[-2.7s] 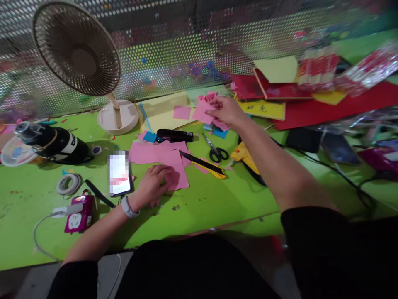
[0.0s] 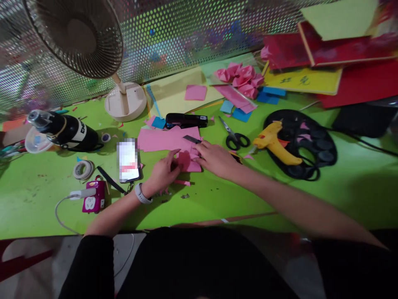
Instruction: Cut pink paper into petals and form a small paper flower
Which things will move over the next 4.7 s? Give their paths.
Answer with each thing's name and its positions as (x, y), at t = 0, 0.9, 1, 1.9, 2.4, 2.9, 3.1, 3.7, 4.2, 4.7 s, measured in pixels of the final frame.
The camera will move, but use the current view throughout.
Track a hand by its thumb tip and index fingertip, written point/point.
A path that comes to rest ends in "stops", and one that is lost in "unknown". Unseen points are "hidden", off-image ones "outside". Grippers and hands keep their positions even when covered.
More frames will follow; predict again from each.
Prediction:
folded pink paper piece: (190, 160) (188, 167) (187, 168) (184, 165) (185, 165) (185, 164) (185, 164) (187, 167) (183, 168) (184, 165)
left hand: (178, 167)/(180, 151) (178, 170)/(177, 151) (183, 168)/(176, 147) (181, 162)/(179, 157) (183, 164)/(179, 162) (183, 162)/(177, 164) (183, 163)/(178, 163) (183, 160)/(182, 163) (181, 159)/(180, 162) (192, 189)/(189, 176)
right hand: (194, 158)/(192, 153) (191, 164)/(195, 163) (189, 165)/(194, 164) (188, 159)/(196, 159) (189, 156)/(197, 159) (187, 159)/(195, 162) (187, 157)/(195, 161) (187, 158)/(194, 162) (191, 192)/(183, 167) (197, 195)/(185, 171)

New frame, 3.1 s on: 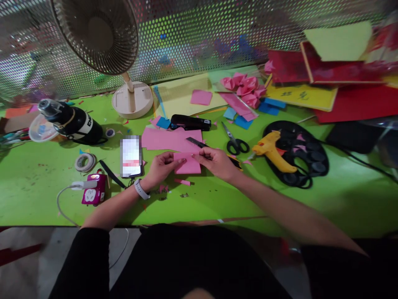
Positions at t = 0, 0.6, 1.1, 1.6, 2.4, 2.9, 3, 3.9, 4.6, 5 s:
yellow and black utility knife: (214, 151) (214, 151) (214, 151) (214, 151) (214, 151) (214, 151) (214, 151) (233, 173) (223, 173) (221, 172)
left hand: (186, 162)/(181, 162) (186, 160)/(184, 162) (183, 159)/(182, 162) (192, 188)/(190, 176) (184, 206)/(188, 178) (183, 205)/(186, 179) (181, 207)/(186, 177) (185, 202)/(190, 168) stops
right hand: (191, 156)/(197, 162) (189, 157)/(196, 163) (191, 191)/(184, 167) (196, 195)/(186, 170) (196, 196)/(187, 170) (205, 194)/(198, 174) (210, 190)/(204, 169) (246, 185)/(234, 167) (238, 180)/(223, 172) (233, 177)/(216, 170)

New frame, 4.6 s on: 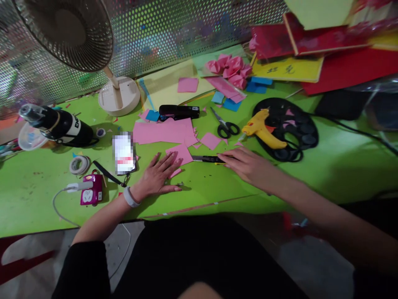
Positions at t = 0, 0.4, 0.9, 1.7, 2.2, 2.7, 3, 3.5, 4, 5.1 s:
yellow and black utility knife: (216, 159) (214, 159) (215, 162) (213, 161) (210, 164) (214, 160) (227, 148) (220, 147) (235, 154) (235, 154)
folded pink paper piece: (180, 154) (181, 154) (181, 154) (184, 154) (185, 154) (183, 152) (183, 153) (187, 154) (192, 97) (183, 88)
left hand: (181, 192)/(183, 160) (180, 190)/(183, 160) (183, 190)/(184, 160) (174, 155)/(181, 153) (174, 154)/(180, 153) (176, 156)/(179, 151) (180, 161)/(177, 145) (182, 161)/(180, 153) (180, 156)/(175, 139) (175, 154)/(175, 152)
right hand: (230, 164)/(215, 158) (225, 161)/(209, 157) (226, 164)/(209, 160) (222, 164)/(208, 160) (221, 166)/(204, 163) (225, 166)/(210, 157) (235, 157)/(225, 141) (211, 155)/(206, 138) (197, 104)/(199, 98) (182, 134)/(181, 133)

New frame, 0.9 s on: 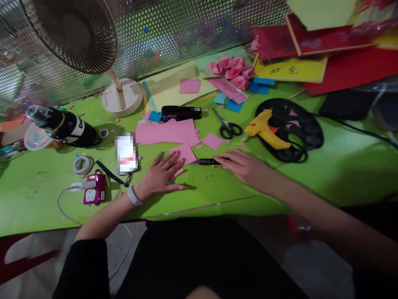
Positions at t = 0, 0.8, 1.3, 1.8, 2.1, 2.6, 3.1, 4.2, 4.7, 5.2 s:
yellow and black utility knife: (218, 162) (215, 161) (212, 164) (216, 160) (229, 148) (223, 147) (237, 154) stops
folded pink paper piece: (183, 154) (186, 155) (187, 154) (185, 152) (185, 153) (190, 154) (194, 98) (186, 89) stops
large pink paper sheet: (165, 133) (165, 133) (165, 133) (165, 133) (165, 133) (165, 133) (165, 133) (160, 133) (163, 133) (161, 141)
left hand: (185, 190)/(186, 160) (176, 155)/(182, 153) (176, 155)/(182, 153) (178, 156)/(181, 151) (182, 161)/(179, 145) (184, 161)/(182, 153) (182, 156)/(177, 140) (177, 154)/(177, 152) (161, 137)/(167, 139) (167, 138)/(166, 143)
right hand: (229, 164)/(211, 160) (224, 164)/(210, 160) (223, 166)/(206, 163) (228, 166)/(212, 157) (237, 157)/(228, 141) (213, 155)/(209, 138) (200, 104)/(202, 98) (184, 134)/(183, 133) (179, 150)/(174, 145) (182, 161)/(172, 159)

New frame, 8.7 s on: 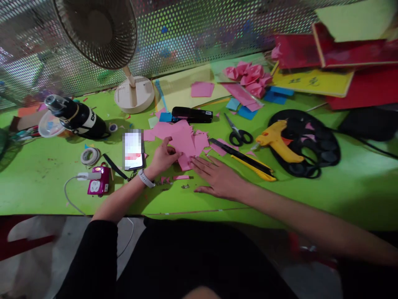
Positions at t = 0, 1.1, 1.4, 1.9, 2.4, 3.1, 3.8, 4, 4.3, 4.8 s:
left hand: (182, 154)/(174, 139) (194, 200)/(191, 168) (195, 198)/(192, 168) (194, 198)/(193, 169) (196, 199)/(194, 167) (188, 182)/(185, 154) (189, 182)/(185, 154) (189, 182)/(186, 154) (188, 183)/(186, 156) (191, 199)/(189, 168)
right hand: (195, 190)/(190, 161) (186, 160)/(182, 141) (184, 162)/(179, 140) (185, 162)/(180, 140) (192, 175)/(185, 152) (194, 186)/(190, 159) (190, 191)/(186, 161) stops

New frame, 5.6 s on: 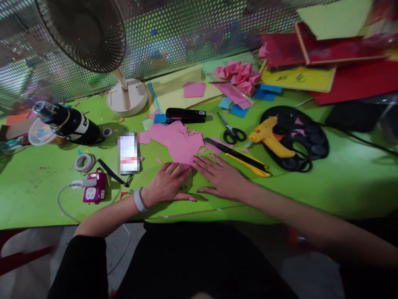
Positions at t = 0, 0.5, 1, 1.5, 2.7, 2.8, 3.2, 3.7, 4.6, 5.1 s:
yellow and black utility knife: (239, 156) (239, 156) (239, 156) (239, 156) (239, 156) (239, 156) (239, 156) (239, 156) (230, 152) (226, 161)
left hand: (195, 205)/(192, 169) (187, 207)/(184, 177) (187, 206)/(179, 181) (181, 199)/(185, 169) (194, 168)/(185, 177) (194, 167)/(184, 176) (188, 168)/(174, 176) (183, 171)/(168, 179) (186, 163)/(180, 153) (185, 163)/(182, 145)
right hand: (198, 190)/(192, 162) (198, 179)/(191, 161) (190, 170)/(198, 173) (197, 163)/(206, 167) (195, 168)/(204, 170) (196, 168)/(205, 170) (192, 168)/(205, 170) (198, 169)/(210, 171) (233, 156)/(225, 149) (232, 162)/(220, 159)

